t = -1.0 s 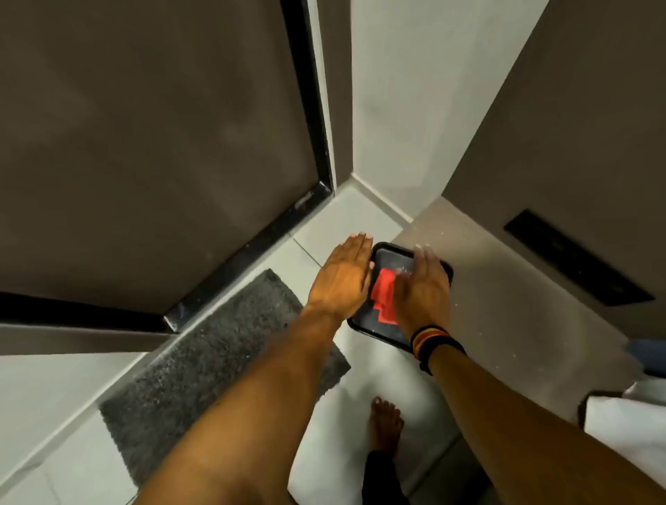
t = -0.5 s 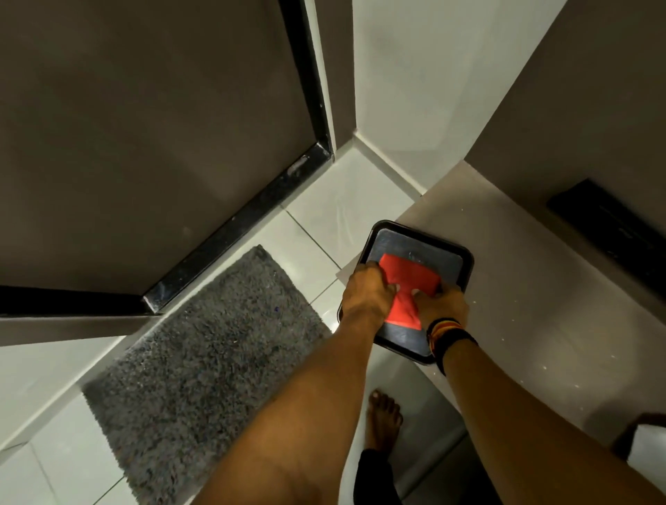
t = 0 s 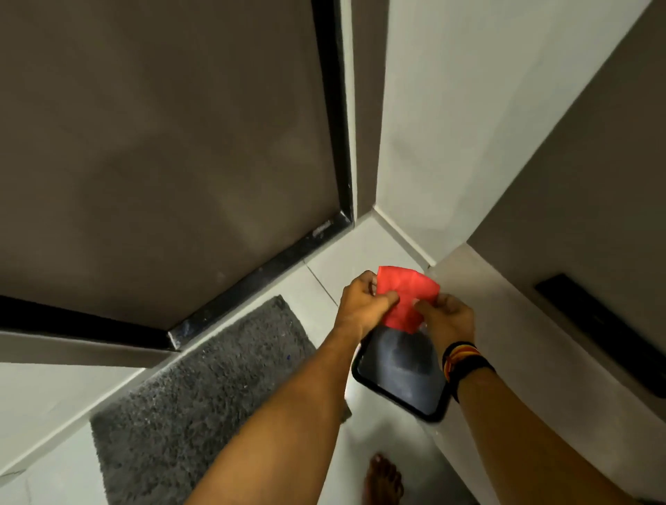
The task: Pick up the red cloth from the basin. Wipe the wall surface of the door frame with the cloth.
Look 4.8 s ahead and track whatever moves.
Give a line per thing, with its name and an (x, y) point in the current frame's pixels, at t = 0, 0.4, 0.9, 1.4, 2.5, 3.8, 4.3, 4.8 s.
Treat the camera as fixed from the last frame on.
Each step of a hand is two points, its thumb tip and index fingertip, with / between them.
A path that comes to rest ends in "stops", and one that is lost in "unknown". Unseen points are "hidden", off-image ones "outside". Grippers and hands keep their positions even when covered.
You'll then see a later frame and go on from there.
red cloth: (406, 297) (172, 35) hidden hidden hidden hidden hidden hidden
left hand: (394, 298)/(381, 299) (178, 69)/(155, 60) unknown
right hand: (414, 306)/(418, 303) (238, 80)/(245, 57) unknown

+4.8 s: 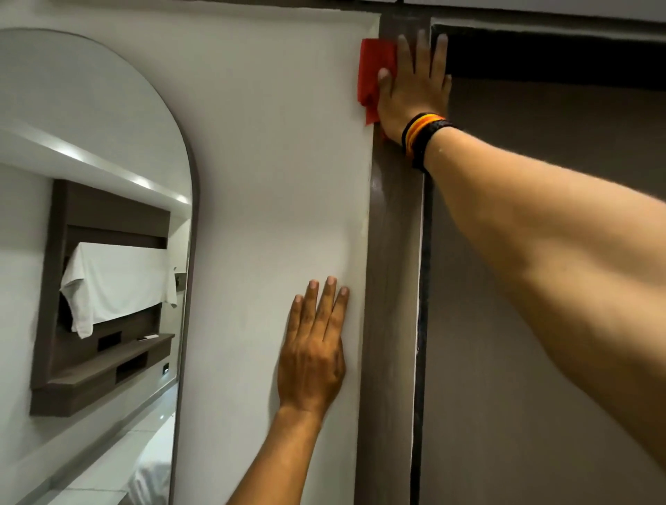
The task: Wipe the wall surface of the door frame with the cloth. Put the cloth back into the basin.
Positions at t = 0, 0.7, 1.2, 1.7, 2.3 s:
red cloth: (387, 77) (380, 391) outside outside hidden
left hand: (327, 327)/(335, 288) (332, 366)/(332, 326) outside outside unknown
right hand: (387, 74)/(407, 42) (370, 400)/(396, 359) outside/(435, 490) outside unknown

